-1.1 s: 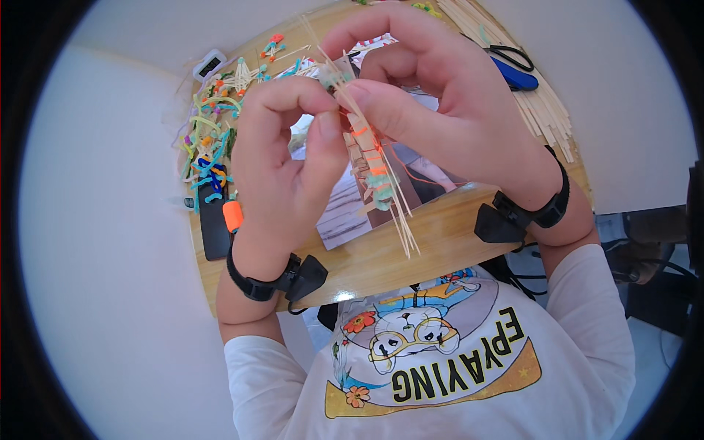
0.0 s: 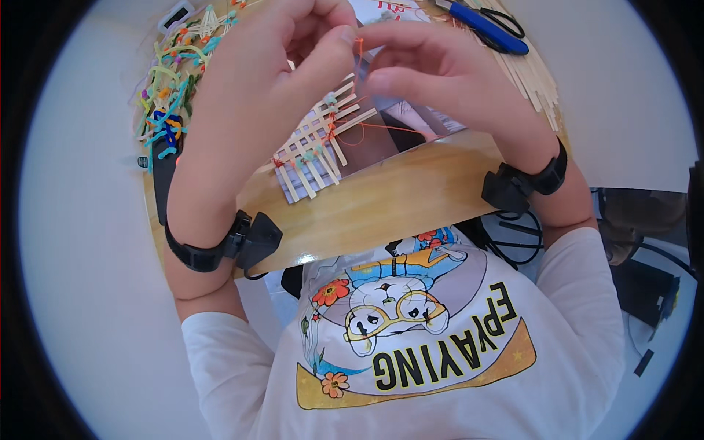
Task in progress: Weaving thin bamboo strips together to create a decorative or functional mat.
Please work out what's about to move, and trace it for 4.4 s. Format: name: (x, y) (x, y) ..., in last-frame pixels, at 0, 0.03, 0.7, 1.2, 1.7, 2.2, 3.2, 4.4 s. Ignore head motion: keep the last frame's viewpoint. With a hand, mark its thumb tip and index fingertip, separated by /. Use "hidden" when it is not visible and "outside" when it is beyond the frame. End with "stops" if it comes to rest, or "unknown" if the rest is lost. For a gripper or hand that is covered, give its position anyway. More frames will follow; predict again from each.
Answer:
woven bamboo strip mat: (308, 134) (308, 134) (318, 115) (308, 89) (271, 31) (296, 31) (248, 20) (201, 22)
orange thread: (356, 93) (359, 97) (376, 97) (380, 58) (414, 50) (436, 46) (394, 61) (356, 38)
left hand: (331, 36)/(331, 37) (334, 38)/(333, 38) (346, 156)/(327, 136) (316, 123)/(307, 116) (273, 73)/(264, 69) (274, 87)/(266, 82) (239, 67)/(230, 66) (217, 62)/(209, 64)
right hand: (379, 64)/(354, 53) (372, 68)/(349, 61) (379, 23)/(359, 41) outside unknown

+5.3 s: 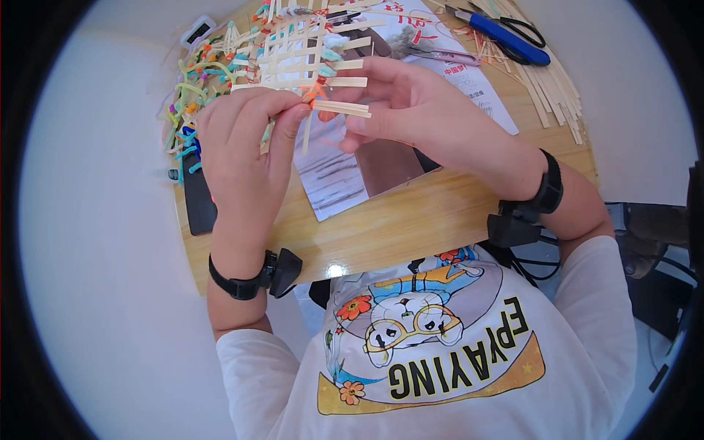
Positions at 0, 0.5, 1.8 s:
orange thread: (327, 110) (367, 84) (361, 99)
right hand: (351, 121)/(325, 84) (387, 86)/(375, 89) (405, 106)/(377, 77)

